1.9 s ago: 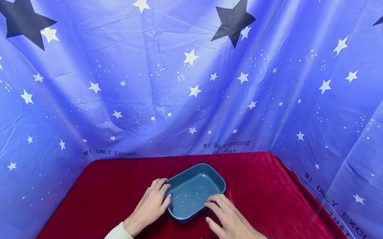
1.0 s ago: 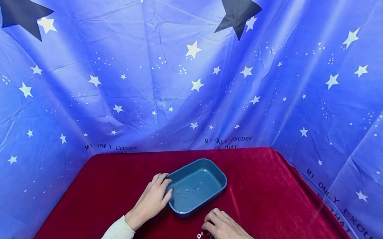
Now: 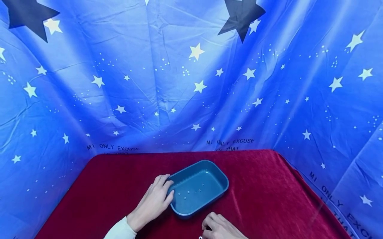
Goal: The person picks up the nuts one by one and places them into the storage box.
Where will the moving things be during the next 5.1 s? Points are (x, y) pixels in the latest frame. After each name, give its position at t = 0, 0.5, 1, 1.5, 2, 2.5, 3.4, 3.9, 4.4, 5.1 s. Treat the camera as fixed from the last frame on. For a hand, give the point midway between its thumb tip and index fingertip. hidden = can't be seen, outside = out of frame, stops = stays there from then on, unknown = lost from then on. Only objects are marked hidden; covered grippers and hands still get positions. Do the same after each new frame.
left hand: (178, 187) (177, 187) (177, 188) (178, 187) (178, 188) (177, 187) (177, 188) (177, 188) (178, 187) (202, 212)
right hand: outside (213, 237) (215, 211) (216, 190) (209, 188) (202, 187) (215, 181) (225, 181) stops

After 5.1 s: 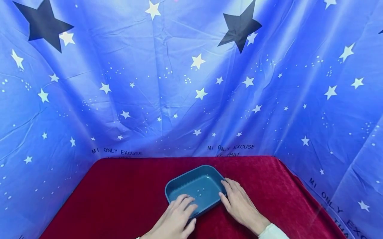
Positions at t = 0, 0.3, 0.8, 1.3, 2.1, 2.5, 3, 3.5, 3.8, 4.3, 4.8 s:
left hand: (202, 215) (211, 228) outside outside outside outside (206, 215) (196, 196) (196, 198) (199, 202) (200, 197)

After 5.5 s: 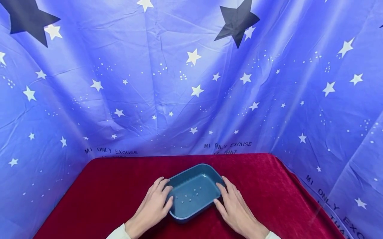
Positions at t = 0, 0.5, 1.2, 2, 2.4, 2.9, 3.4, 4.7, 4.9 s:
right hand: (222, 192) (208, 212) outside outside (201, 223) (210, 188) (212, 191) (212, 185) (216, 184)

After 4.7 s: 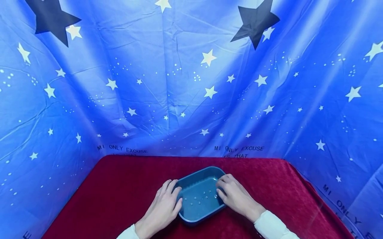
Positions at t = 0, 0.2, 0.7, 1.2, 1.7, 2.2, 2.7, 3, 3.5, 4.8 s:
left hand: (186, 195) (186, 195) (186, 195) (200, 208) (219, 229) outside outside outside outside unknown
right hand: (222, 189) (227, 188) (235, 189) stops

